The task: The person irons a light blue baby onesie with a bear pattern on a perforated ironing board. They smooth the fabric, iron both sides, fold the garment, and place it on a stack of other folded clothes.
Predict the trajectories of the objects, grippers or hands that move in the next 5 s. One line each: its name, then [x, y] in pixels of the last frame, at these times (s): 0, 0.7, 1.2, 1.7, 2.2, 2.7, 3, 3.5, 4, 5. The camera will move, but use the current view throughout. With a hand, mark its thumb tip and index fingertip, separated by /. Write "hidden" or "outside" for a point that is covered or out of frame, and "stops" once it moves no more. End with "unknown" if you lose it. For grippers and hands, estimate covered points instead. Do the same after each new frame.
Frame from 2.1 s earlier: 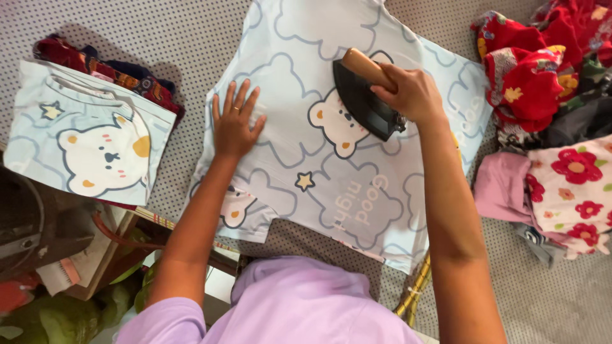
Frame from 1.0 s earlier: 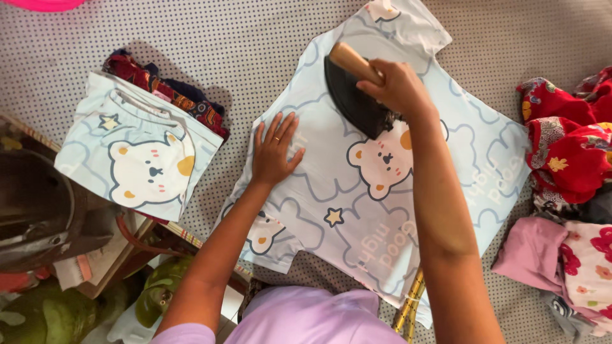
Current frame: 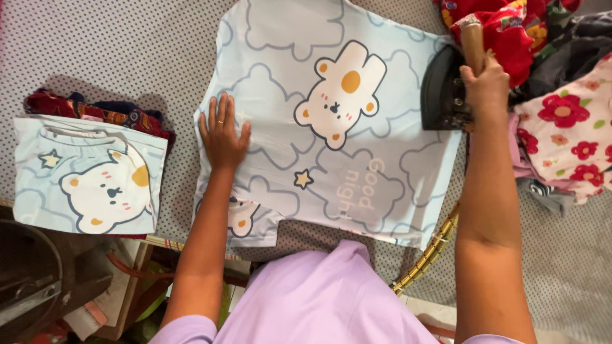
black iron with wooden handle: [455, 81] [426, 168] [475, 144] [473, 147] [435, 188] [414, 226] [413, 208] [382, 204] [400, 199] [377, 175]
light blue bear-print shirt: [327, 119] [327, 119] [326, 136] [327, 139] [330, 131] stops
left hand: [248, 125]/[229, 99] [339, 181]/[341, 162] [426, 225]/[435, 215] [432, 282]/[440, 276] [357, 183]/[357, 160] [357, 181]/[353, 157] [350, 176]/[350, 154] [317, 168]/[311, 146] [311, 165]/[304, 143] [309, 168]/[301, 141]
right hand: [458, 68]/[475, 64] [436, 170]/[447, 154] [487, 135]/[502, 124] [486, 134]/[497, 131] [444, 197]/[445, 177] [417, 233]/[427, 212] [419, 220]/[427, 197] [389, 208]/[401, 191] [407, 205]/[417, 186] [386, 175]/[401, 174]

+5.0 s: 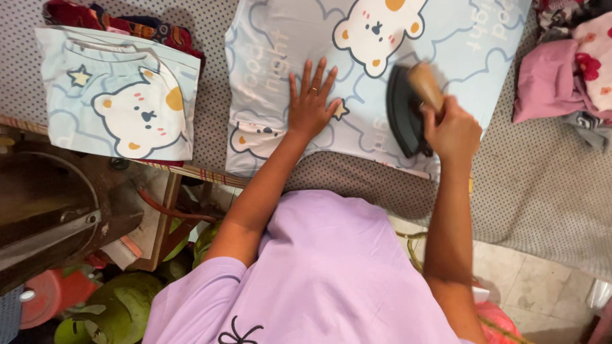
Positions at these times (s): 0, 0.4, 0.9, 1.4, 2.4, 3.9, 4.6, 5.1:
black iron with wooden handle: [415, 107] [404, 112] [380, 85] [345, 76] [276, 81] [415, 122] [436, 139] [464, 117]
left hand: [341, 101]/[336, 68] [338, 102]/[331, 68] [305, 88]/[300, 58] [270, 74]/[258, 43] [220, 81]/[213, 60] [362, 85]/[360, 51] [362, 88]/[363, 56] [359, 91]/[360, 56]
right hand: [426, 107]/[441, 106] [416, 116]/[430, 108] [387, 88]/[403, 85] [344, 77]/[361, 71] [269, 86]/[287, 76] [425, 124]/[440, 116] [446, 151]/[452, 138] [476, 116]/[490, 120]

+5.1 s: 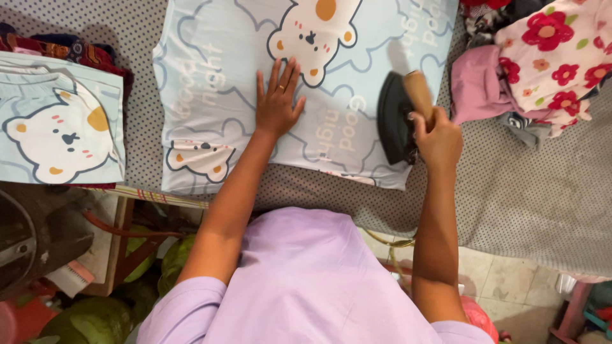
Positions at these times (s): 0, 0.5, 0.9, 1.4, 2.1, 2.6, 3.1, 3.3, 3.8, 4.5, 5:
black iron with wooden handle: [404, 115] [419, 97] [454, 44] [431, 52] [442, 1] [414, 11] [398, 14] outside [390, 69] [411, 124] [446, 131]
left hand: [303, 99]/[296, 65] [359, 97]/[346, 61] [362, 97]/[353, 61] [362, 97]/[355, 60] [361, 95]/[353, 59] [360, 95]/[352, 59] [357, 96]/[348, 61] [356, 96]/[348, 61] [342, 95]/[333, 63] [348, 119]/[341, 81] [350, 144]/[344, 99]
right hand: [413, 113]/[428, 115] [430, 93]/[447, 89] [466, 30]/[485, 33] [443, 44]/[461, 38] outside outside [405, 1]/outside outside [405, 69]/[419, 53] [430, 139]/[428, 118] [464, 140]/[473, 131]

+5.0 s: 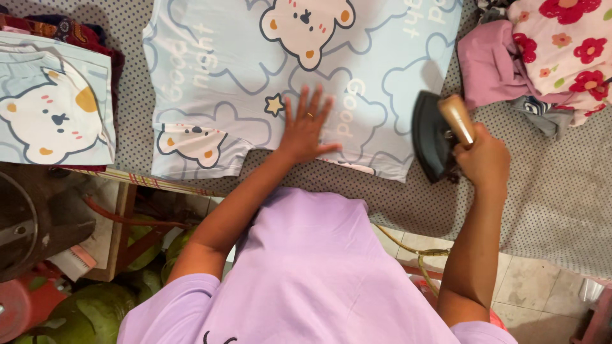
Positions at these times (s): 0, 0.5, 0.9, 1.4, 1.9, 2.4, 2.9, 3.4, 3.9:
light blue bear-print shirt: [296, 50] [282, 49] [286, 46] [287, 42] [303, 37] [308, 32] [305, 32] [290, 38] [286, 43]
left hand: [337, 147]/[330, 100] [323, 146]/[330, 140] [219, 141]/[227, 134] [152, 106]/[163, 96] outside outside [161, 41]/[138, 45] [140, 46]/[114, 43] [315, 108]/[318, 80]
right hand: [459, 145]/[469, 134] [340, 167]/[345, 149] [354, 152]/[356, 150] [362, 149]/[360, 143] [389, 74]/[396, 68] [392, 67]/[401, 50] [391, 112]/[390, 103] [386, 147]/[387, 142] [390, 100]/[400, 92]

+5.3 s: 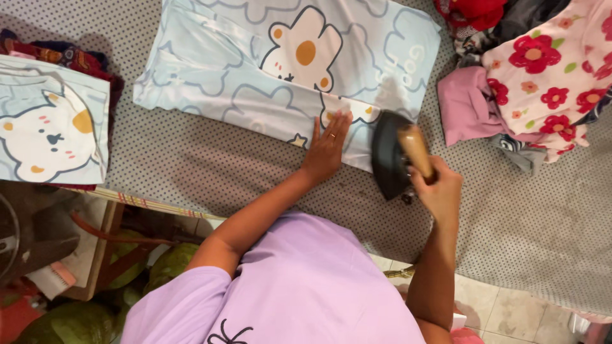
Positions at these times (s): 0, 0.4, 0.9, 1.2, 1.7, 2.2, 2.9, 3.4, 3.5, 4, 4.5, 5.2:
black iron with wooden handle: [399, 155] [390, 132] [346, 113] [310, 135] [285, 117] [250, 96] [184, 87] [155, 91] [165, 96] [181, 71] [200, 40] [181, 43]
light blue bear-print shirt: [295, 72] [295, 72] [295, 72] [295, 72] [295, 72] [294, 55] [296, 50] [293, 49] [292, 48] [291, 54] stops
left hand: [337, 145]/[346, 117] [298, 121]/[289, 89] [214, 90]/[204, 61] [169, 83]/[153, 54] [128, 66]/[104, 51] [116, 57]/[112, 60] [113, 60]/[109, 62] [113, 62]/[111, 63] [114, 62]/[109, 60] [127, 45]/[132, 38] [154, 19]/outside [133, 41]/[130, 23]
right hand: [409, 169]/[420, 160] [395, 133]/[411, 123] [349, 116]/[364, 102] [315, 136]/[322, 116] [285, 119]/[294, 98] [245, 96]/[252, 76] [175, 90]/[174, 66] [145, 99]/[146, 77] [154, 105]/[153, 81] [183, 74]/[192, 52] [197, 41]/[206, 19] [177, 38]/[181, 15]

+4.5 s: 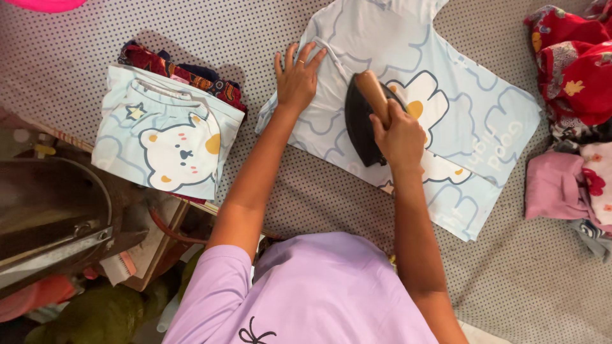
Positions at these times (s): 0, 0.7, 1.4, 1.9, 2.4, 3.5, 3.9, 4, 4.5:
black iron with wooden handle: [370, 117] [353, 116] [340, 106] [333, 164] [397, 185] [523, 253] [543, 249] stops
light blue bear-print shirt: [402, 115] [402, 115] [402, 115] [402, 115] [402, 115] [402, 115] [402, 115] [402, 115] [405, 127]
left hand: [312, 72]/[323, 51] [292, 91]/[296, 75] [277, 108]/[273, 104] [272, 130]/[291, 111] [311, 127]/[313, 110] [351, 147]/[356, 122] [331, 82]/[357, 67] [333, 70]/[360, 52] [323, 66]/[328, 64]
right hand: [370, 119]/[386, 103] [355, 113]/[367, 96] [336, 110]/[346, 93] [329, 173]/[333, 150] [396, 191]/[410, 172] [537, 259]/[559, 258] [475, 183]/[485, 173] [429, 143]/[435, 129] [388, 103]/[393, 103]

